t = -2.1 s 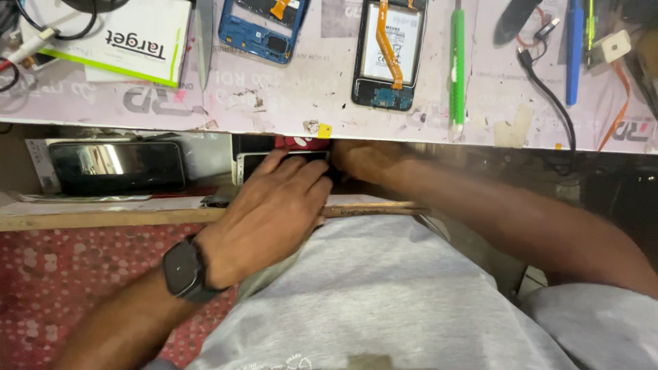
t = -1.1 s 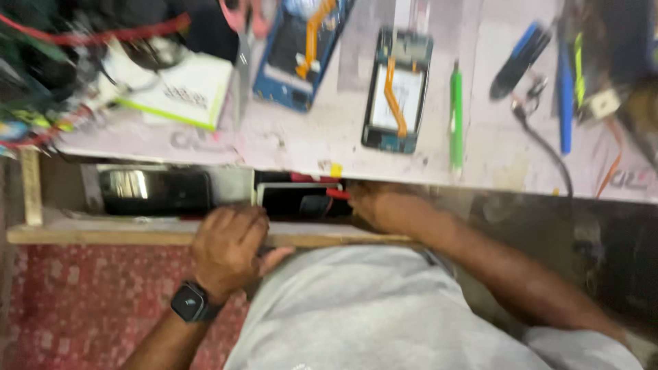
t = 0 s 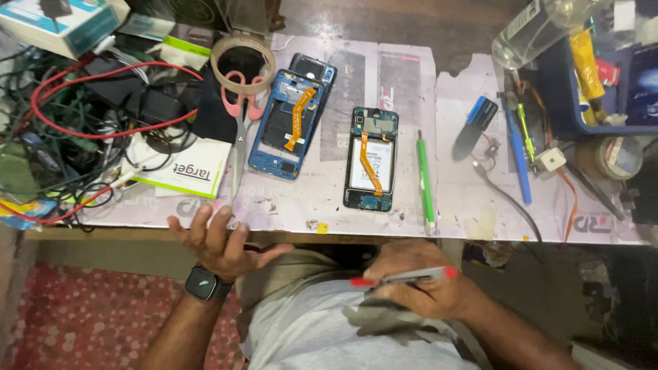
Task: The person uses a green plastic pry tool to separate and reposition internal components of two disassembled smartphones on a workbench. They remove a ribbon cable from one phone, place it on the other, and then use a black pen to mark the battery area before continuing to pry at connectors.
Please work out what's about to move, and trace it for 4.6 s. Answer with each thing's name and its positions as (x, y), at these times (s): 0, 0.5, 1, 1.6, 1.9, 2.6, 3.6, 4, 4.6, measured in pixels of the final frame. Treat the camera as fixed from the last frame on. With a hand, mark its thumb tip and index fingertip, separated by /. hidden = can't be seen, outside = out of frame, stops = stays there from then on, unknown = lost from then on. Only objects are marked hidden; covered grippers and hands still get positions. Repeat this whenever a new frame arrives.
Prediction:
wooden drawer: (211, 235) (214, 233) (214, 233) (214, 233) (208, 236) (230, 288) (260, 273) stops
red-capped marker: (405, 276) (397, 282) (415, 285) (427, 299) (445, 300) (422, 293) (416, 294) (428, 289) (427, 290)
left hand: (288, 247)/(242, 226) (280, 244)/(262, 239) (245, 260)/(232, 251) (229, 244)/(228, 241) (222, 239)/(225, 239) (223, 325)/(239, 312) (369, 251)/(362, 246) (350, 250)/(349, 249) (357, 239)/(354, 246)
right hand: (379, 296)/(371, 279) (374, 288)/(371, 266) (391, 288)/(396, 271) (400, 305)/(402, 288) (415, 294)/(413, 277) (406, 302)/(403, 280) (411, 299)/(400, 280) (421, 292)/(412, 273) (421, 293)/(412, 276)

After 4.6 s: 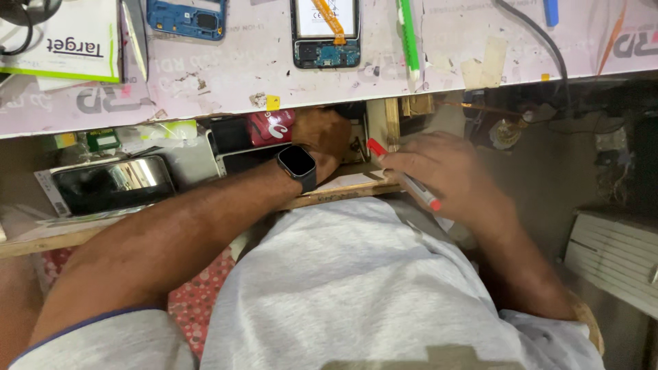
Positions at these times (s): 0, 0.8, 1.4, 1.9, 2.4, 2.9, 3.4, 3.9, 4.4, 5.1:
wooden drawer: (190, 180) (190, 180) (143, 193) (147, 158) hidden hidden hidden hidden hidden hidden
red-capped marker: (404, 176) (338, 165) (283, 155) hidden hidden hidden hidden hidden hidden hidden
black marker pen with blue end: hidden (302, 195) (357, 124) (436, 13) (406, 67) (396, 49) outside outside outside outside
blue pen cap: hidden (332, 196) (381, 125) (423, 63) (340, 92) (337, 77) (313, 68) (318, 68) (318, 70) outside
left hand: (336, 135)/(334, 142) (305, 201)/(297, 185) (208, 210)/(171, 192) (198, 152)/(133, 131) (319, 118)/(298, 61) (332, 85)/(317, 78) (313, 84)/(298, 67) (316, 84)/(302, 76) (316, 85)/(300, 81) outside
right hand: (400, 180)/(386, 162) (328, 224)/(318, 164) (348, 149)/(338, 153) (428, 6)/(413, 32) (389, 91)/(383, 72) (367, 66)/(358, 59) outside outside outside outside

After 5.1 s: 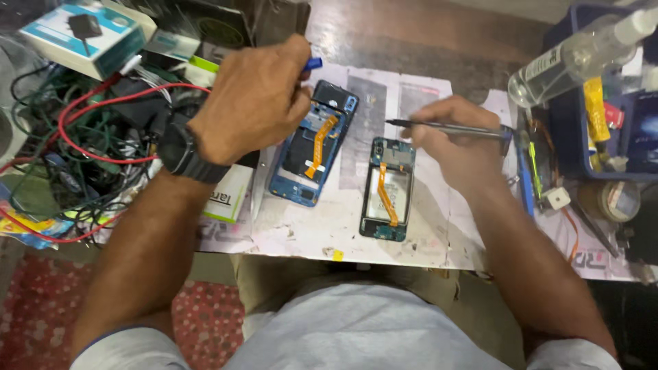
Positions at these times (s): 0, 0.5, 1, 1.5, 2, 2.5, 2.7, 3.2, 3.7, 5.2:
black marker pen with blue end: (449, 128) (380, 120) (366, 126) (372, 123) (373, 123) (367, 126) (364, 127) (367, 123) (369, 121) (388, 114)
blue pen cap: (313, 64) (313, 82) (314, 82) (310, 77) stops
left hand: (308, 82)/(295, 65) (316, 125)/(297, 86) (313, 123)/(297, 84) (314, 117)/(295, 82) stops
right hand: (420, 132)/(420, 121) (360, 127)/(359, 118) (348, 129)/(351, 120) (353, 125)/(356, 117) (353, 127)/(356, 119) (348, 129)/(351, 118) (347, 132)/(348, 118) (348, 130)/(351, 118) (349, 128)/(351, 117) (364, 116)/(368, 109)

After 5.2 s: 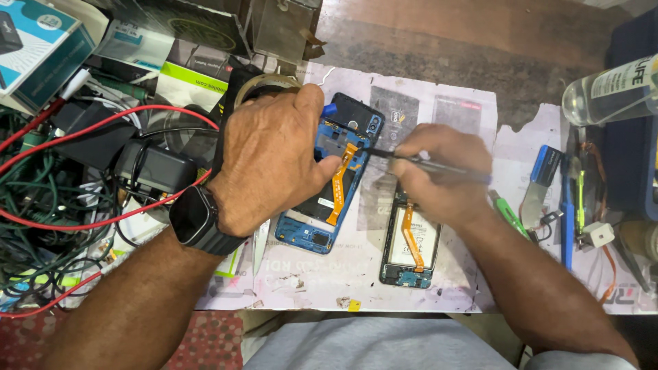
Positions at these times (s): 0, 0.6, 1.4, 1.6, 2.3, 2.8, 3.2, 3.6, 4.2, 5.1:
black marker pen with blue end: (429, 164) (466, 154) (468, 179) (463, 182) (524, 252) (504, 240) (499, 222) (503, 244) (508, 233) (495, 235)
blue pen cap: (329, 110) (335, 114) (375, 142) (379, 152) (388, 199) (430, 294) (432, 274) (428, 271) (419, 282) (419, 277)
left hand: (334, 157)/(310, 116) (335, 129)/(316, 117) (369, 154)/(373, 125) (374, 162)/(378, 135) (383, 205)/(387, 188) (415, 281)/(420, 277) (414, 266)/(425, 252) (411, 264)/(418, 250) (403, 269)/(403, 256) (401, 269)/(402, 254)
right hand: (397, 162)/(403, 155) (437, 142)/(450, 141) (438, 175)/(450, 163) (432, 176)/(442, 166) (493, 245)/(490, 230) (470, 240)/(473, 230) (463, 222)/(468, 214) (468, 241)/(474, 231) (471, 228)/(476, 220) (462, 233)/(463, 227)

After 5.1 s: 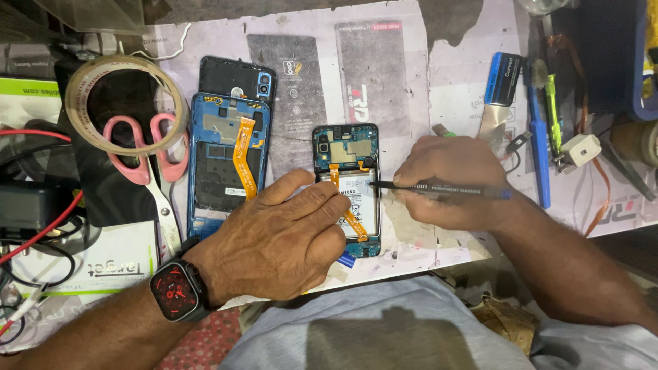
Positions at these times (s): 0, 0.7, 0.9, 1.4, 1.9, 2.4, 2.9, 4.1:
black marker pen with blue end: (440, 189) (441, 191) (441, 190) (443, 188) (448, 201) (437, 199) (439, 200) (446, 193)

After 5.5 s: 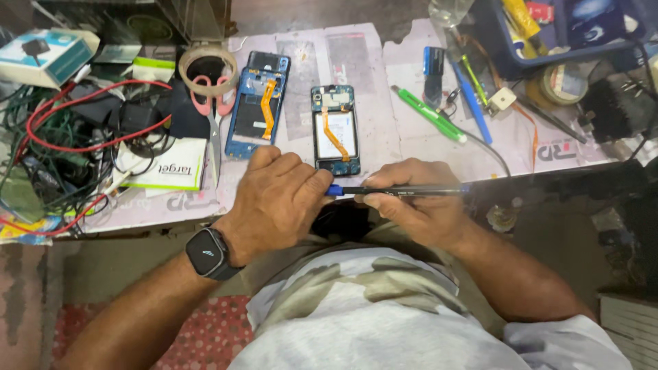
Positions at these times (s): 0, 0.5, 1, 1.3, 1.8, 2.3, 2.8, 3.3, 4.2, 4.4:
wooden drawer: hidden hidden (225, 218) (217, 237) (212, 249) (214, 222) hidden hidden hidden hidden
black marker pen with blue end: (403, 190) (363, 254) (365, 218) (331, 219) hidden hidden hidden hidden hidden hidden
blue pen cap: (334, 190) (323, 245) (328, 209) (303, 217) hidden hidden hidden hidden hidden hidden
green plastic cutter tool: (430, 114) (430, 114) (430, 114) (430, 114) (430, 114) (430, 114) (430, 114) (422, 113) (399, 144) (465, 119)
left hand: (330, 196)/(328, 177) (305, 255)/(301, 246) (227, 220)/(234, 215) (223, 239)/(238, 240) (222, 254)/(235, 249) (217, 222)/(239, 223) (288, 190)/(279, 176) (323, 85)/(327, 84) (317, 92)/(321, 92) (320, 92)/(324, 92)
right hand: (377, 198)/(378, 186) (346, 253)/(344, 241) (365, 224)/(364, 212) (345, 229)/(336, 220) (345, 225)/(332, 215) (352, 146)/(348, 134) (438, 119)/(444, 106) (419, 119)/(428, 105) (385, 146)/(374, 139) (423, 124)/(426, 126)

